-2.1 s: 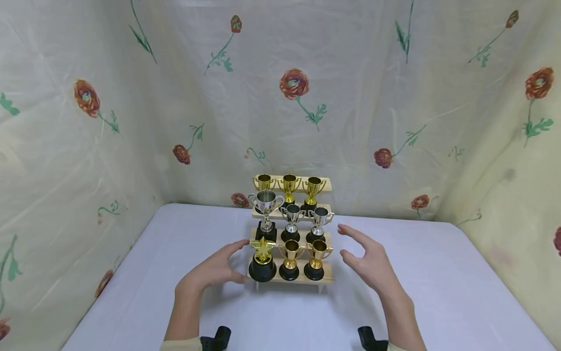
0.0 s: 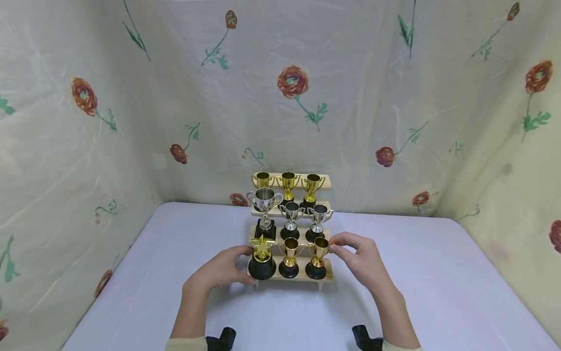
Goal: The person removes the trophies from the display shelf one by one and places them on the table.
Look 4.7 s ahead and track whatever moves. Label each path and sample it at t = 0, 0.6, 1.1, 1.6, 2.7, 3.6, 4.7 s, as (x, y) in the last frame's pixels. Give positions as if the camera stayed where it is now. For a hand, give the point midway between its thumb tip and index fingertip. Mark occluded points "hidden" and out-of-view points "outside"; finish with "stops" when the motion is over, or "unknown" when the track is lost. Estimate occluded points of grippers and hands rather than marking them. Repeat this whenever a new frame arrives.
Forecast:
small bronze cup trophy: (318, 257) (328, 256) (335, 252) (345, 243) (339, 238) (339, 230) (341, 233)
right hand: (336, 240) (347, 236) (352, 232) (365, 227) (357, 225) (355, 217) (356, 220)

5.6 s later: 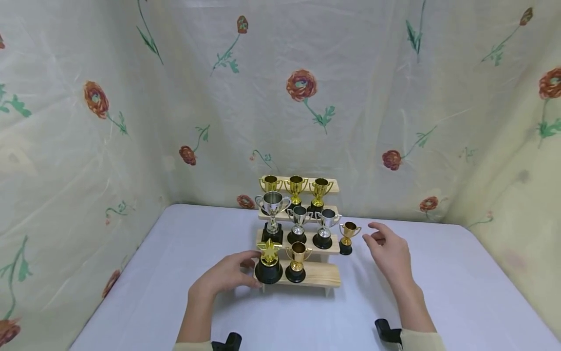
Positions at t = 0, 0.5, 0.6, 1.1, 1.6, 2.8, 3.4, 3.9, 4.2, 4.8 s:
small bronze cup trophy: (296, 262) (296, 262) (296, 262) (296, 262) (296, 262) (299, 263) (313, 260) (324, 255) (331, 252) (348, 248)
right hand: (371, 226) (363, 231) (361, 231) (348, 231) (331, 235) (316, 244) (329, 239) (341, 235) (347, 232) (365, 228)

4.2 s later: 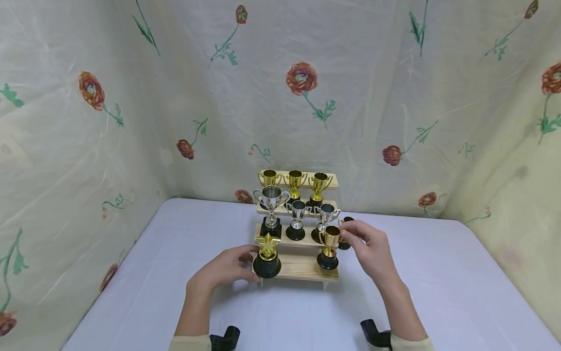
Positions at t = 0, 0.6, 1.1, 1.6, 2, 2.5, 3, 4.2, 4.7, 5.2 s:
small bronze cup trophy: (330, 248) (346, 244) (359, 243) (366, 241) (368, 238) (367, 238) (367, 237) (365, 236) stops
right hand: (346, 228) (364, 224) (375, 223) (383, 223) (384, 222) (384, 222) (383, 223) (380, 223) (379, 224) (386, 222)

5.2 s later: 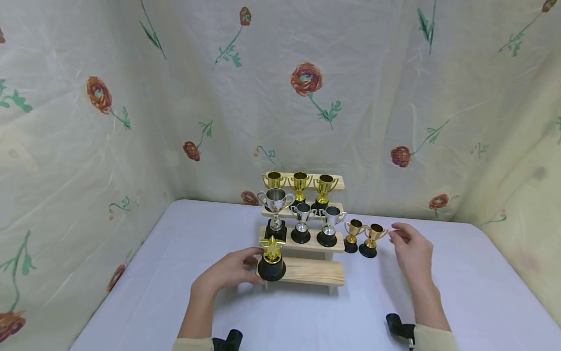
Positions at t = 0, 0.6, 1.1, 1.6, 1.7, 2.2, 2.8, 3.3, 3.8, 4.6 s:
right hand: (395, 225) (400, 220) (395, 213) (379, 213) (376, 213) (355, 220) (343, 224) (322, 233) (306, 239) (292, 239)

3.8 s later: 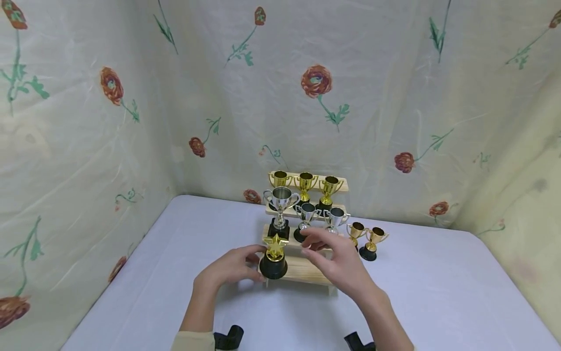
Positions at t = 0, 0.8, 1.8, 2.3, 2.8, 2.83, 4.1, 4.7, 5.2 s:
gold star trophy: (274, 258) (274, 258) (274, 260) (284, 261) (305, 254) (306, 254) (342, 253) (361, 247) (374, 244)
right hand: (309, 239) (295, 238) (290, 243) (297, 241) (320, 233) (322, 232) (355, 228) (374, 225) (390, 222)

